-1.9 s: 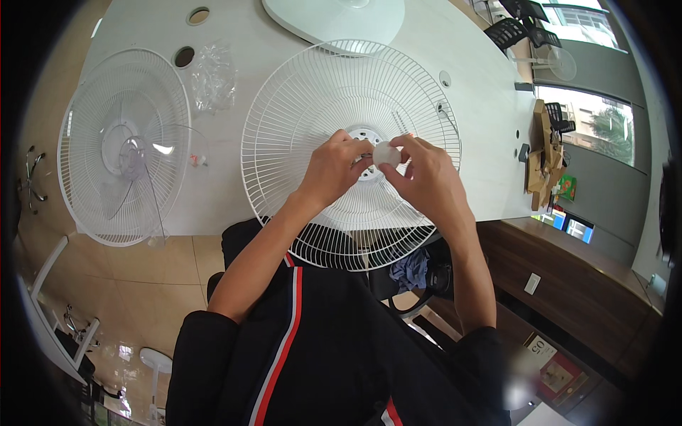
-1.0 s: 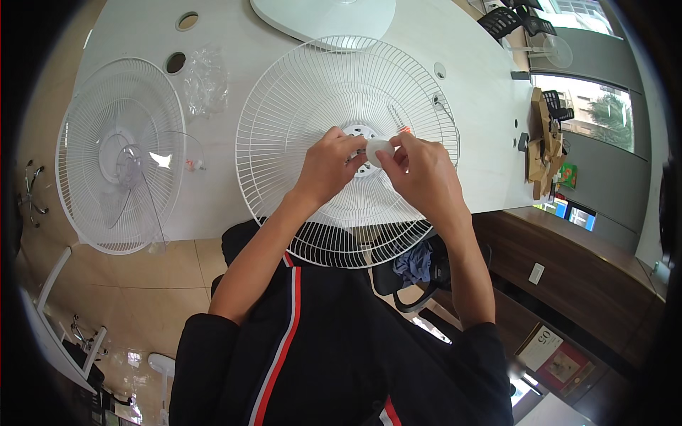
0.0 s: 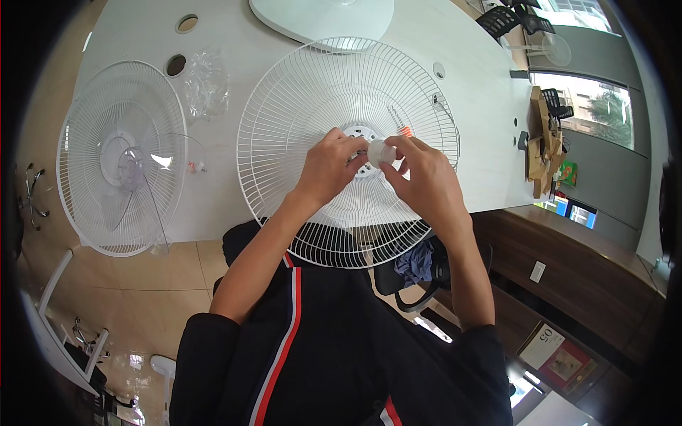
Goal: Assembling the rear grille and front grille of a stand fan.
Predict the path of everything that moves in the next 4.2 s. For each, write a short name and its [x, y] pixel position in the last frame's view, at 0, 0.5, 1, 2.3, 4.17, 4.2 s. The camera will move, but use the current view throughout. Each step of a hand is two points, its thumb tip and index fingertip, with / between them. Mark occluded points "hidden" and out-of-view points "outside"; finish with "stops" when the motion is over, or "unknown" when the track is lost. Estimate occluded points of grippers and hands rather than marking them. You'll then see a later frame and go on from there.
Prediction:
white round blade cap nut: [380, 153] [380, 151] [385, 151] [395, 164] [402, 180] [401, 180]
transparent plastic fan blade: [132, 167] [132, 167] [132, 167] [133, 170] [390, 156] [389, 157]
left hand: [365, 158]/[366, 147] [364, 159]/[366, 147] [368, 158]/[368, 148] [151, 173]/[117, 162] [371, 187]/[395, 132] [371, 185]/[395, 130]
right hand: [382, 159]/[394, 146] [374, 154]/[400, 157] [384, 154]/[399, 144] [414, 161]/[400, 163] [414, 182]/[403, 183] [413, 184]/[401, 187]

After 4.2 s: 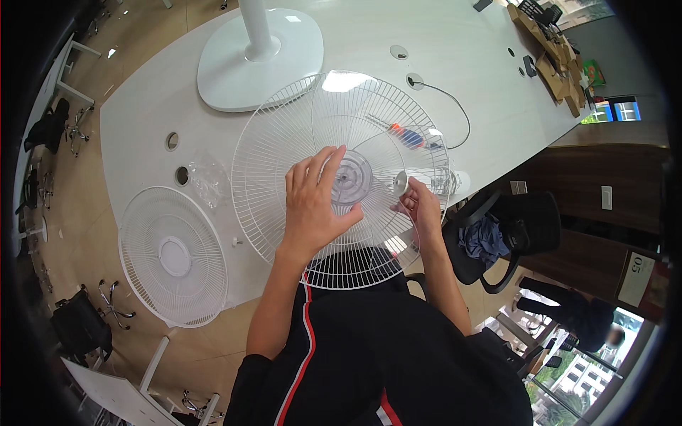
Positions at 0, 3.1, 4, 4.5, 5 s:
white round blade cap nut: [401, 181] [340, 175] [335, 181] [344, 177] [337, 179]
transparent plastic fan blade: [347, 178] [332, 182] [332, 182] [340, 180] [333, 182]
right hand: [413, 179]/[404, 187] [350, 184]/[354, 170] [336, 186]/[352, 168] [335, 191]/[337, 172] [346, 192]/[338, 172]

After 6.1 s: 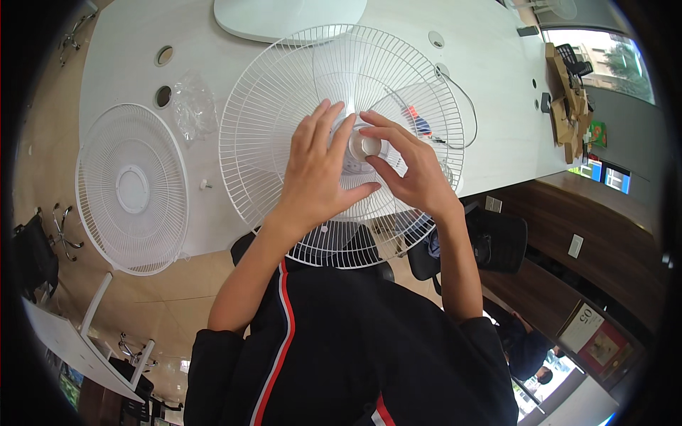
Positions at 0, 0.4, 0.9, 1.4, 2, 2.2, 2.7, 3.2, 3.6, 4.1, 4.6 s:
left hand: [364, 167]/[355, 118] [366, 169]/[355, 120] [362, 172]/[357, 129] [366, 174]/[342, 115] [372, 175]/[346, 117] [368, 173]/[347, 117] [372, 174]/[347, 117] [369, 171]/[347, 115] [370, 172]/[348, 117] [378, 174]/[346, 116] [369, 174]/[347, 118]
right hand: [369, 161]/[364, 134] [353, 156]/[371, 132] [363, 160]/[372, 126] [378, 165]/[358, 144] [368, 162]/[367, 143] [354, 151]/[379, 142] [363, 156]/[377, 133] [359, 149]/[385, 147] [368, 157]/[360, 139] [378, 160]/[359, 144] [373, 162]/[366, 140]

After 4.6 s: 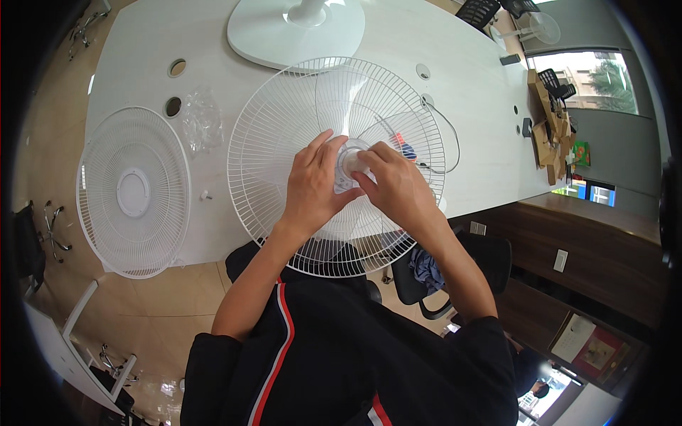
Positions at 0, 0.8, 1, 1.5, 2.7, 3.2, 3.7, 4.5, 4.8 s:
white round blade cap nut: [353, 163] [340, 162] [338, 161] [336, 162] [341, 165] [345, 164] [348, 164] stops
transparent plastic fan blade: [351, 165] [335, 164] [334, 163] [331, 163] [337, 166] [339, 165] [344, 167] stops
left hand: [360, 191]/[344, 139] [342, 188]/[338, 139] [336, 188]/[334, 138] [336, 186]/[333, 138] [344, 188]/[339, 143] [344, 187]/[339, 142] [360, 190]/[341, 143] stops
right hand: [364, 179]/[359, 159] [348, 176]/[351, 164] [344, 177]/[345, 164] [343, 171]/[349, 159] [344, 173]/[351, 156] [343, 176]/[354, 162] [360, 181]/[356, 165] [355, 177]/[362, 158] [354, 174]/[359, 159]

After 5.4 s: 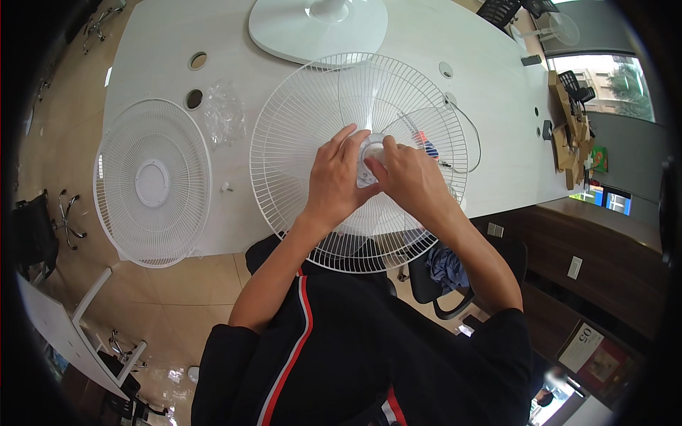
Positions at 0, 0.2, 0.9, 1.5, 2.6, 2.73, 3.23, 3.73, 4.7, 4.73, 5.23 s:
right hand: [374, 164]/[389, 152] [386, 172]/[383, 158] [391, 176]/[385, 160] [387, 173]/[385, 157] [378, 166]/[391, 153] [382, 169]/[387, 155] [377, 166]/[390, 154] [388, 173]/[382, 159] [388, 176]/[386, 161] [387, 177]/[381, 159] [382, 180]/[388, 157]

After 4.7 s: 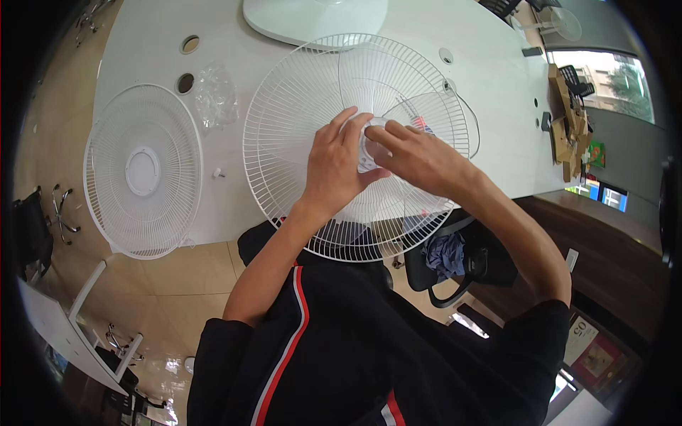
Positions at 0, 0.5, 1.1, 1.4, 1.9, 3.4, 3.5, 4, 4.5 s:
right hand: [387, 161]/[381, 143] [382, 165]/[388, 141] [384, 175]/[379, 143] [383, 160]/[389, 135] [385, 160]/[378, 139] [386, 152]/[399, 134] [378, 155]/[392, 141] [375, 151]/[389, 143] [376, 145]/[408, 152]

